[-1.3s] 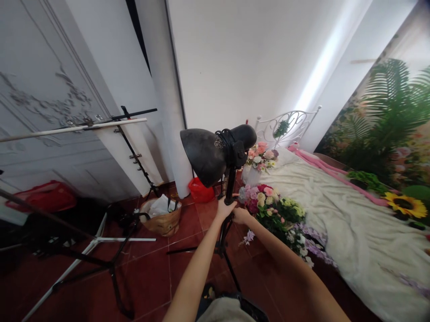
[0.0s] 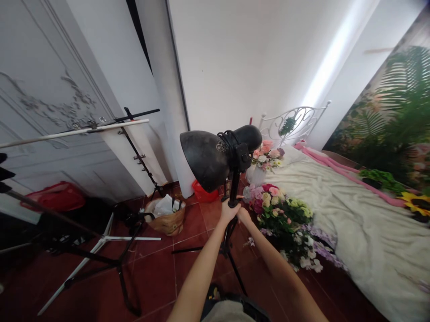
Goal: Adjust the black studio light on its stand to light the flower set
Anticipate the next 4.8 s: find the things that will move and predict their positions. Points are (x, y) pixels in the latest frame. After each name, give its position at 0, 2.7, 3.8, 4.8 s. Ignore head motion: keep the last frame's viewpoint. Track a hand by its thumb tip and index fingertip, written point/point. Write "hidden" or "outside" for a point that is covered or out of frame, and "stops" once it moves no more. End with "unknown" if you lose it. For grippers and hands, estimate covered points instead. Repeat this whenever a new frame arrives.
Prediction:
black studio light with dome reflector on stand: (230, 157) (254, 173) hidden hidden
left hand: (239, 206)/(243, 198) (271, 285)/(273, 279) unknown

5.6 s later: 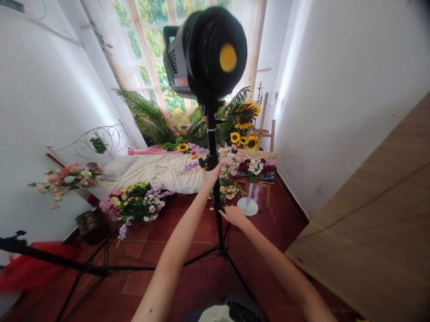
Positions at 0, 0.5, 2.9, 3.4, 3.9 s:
black LED light with red stripe on stand: (205, 58) (211, 128) (215, 130) stops
left hand: (224, 160)/(221, 164) (224, 186)/(222, 189) (224, 192)/(220, 194) stops

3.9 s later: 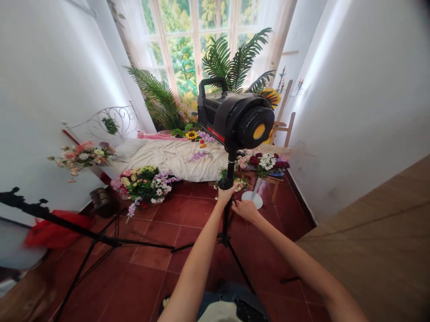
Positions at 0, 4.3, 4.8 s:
black studio light with dome reflector on stand: (39, 211) outside outside
left hand: (238, 184)/(234, 186) outside outside
right hand: (233, 203)/(238, 206) (14, 204)/(24, 209) unknown

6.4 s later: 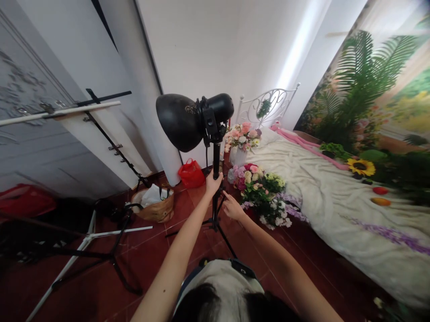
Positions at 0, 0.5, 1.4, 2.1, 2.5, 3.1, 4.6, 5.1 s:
black studio light with dome reflector on stand: (205, 121) (209, 112) (220, 110) (226, 109) (230, 83) (231, 3) stops
left hand: (222, 173)/(221, 174) (223, 179)/(224, 180) (218, 179)/(214, 169) (219, 191)/(219, 184) unknown
right hand: (226, 208)/(225, 209) (226, 203)/(227, 195) (213, 188)/(215, 182) (208, 181)/(212, 177) (208, 167)/(212, 168) (205, 133)/(211, 130) (226, 183)/(224, 185) (225, 188)/(225, 186)

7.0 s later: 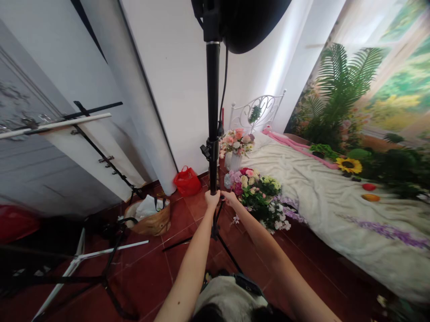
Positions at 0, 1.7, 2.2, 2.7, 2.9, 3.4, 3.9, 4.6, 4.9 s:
black studio light with dome reflector on stand: (218, 22) (211, 40) (223, 27) (300, 321) stops
left hand: (219, 191)/(218, 193) (220, 192)/(219, 194) (222, 194)/(220, 194) (236, 316)/(236, 318) outside outside unknown

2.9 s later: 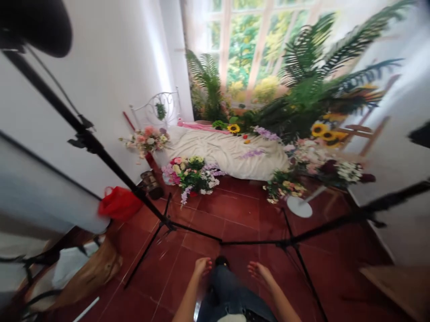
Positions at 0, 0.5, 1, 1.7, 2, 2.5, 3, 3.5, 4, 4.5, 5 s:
black LED light with red stripe on stand: (376, 206) (376, 206) (376, 206) outside outside outside outside outside outside outside outside
left hand: (208, 257)/(209, 259) (248, 224)/(249, 227) (410, 203)/(401, 200) outside outside outside outside outside outside outside (408, 208)/(401, 203)
right hand: (256, 263)/(253, 264) (309, 275)/(303, 272) (404, 246)/(389, 240) (429, 227)/outside (429, 227)/outside (426, 228)/(424, 235) (416, 229)/outside (429, 234)/outside outside (419, 244)/(419, 239) (410, 210)/(406, 204)

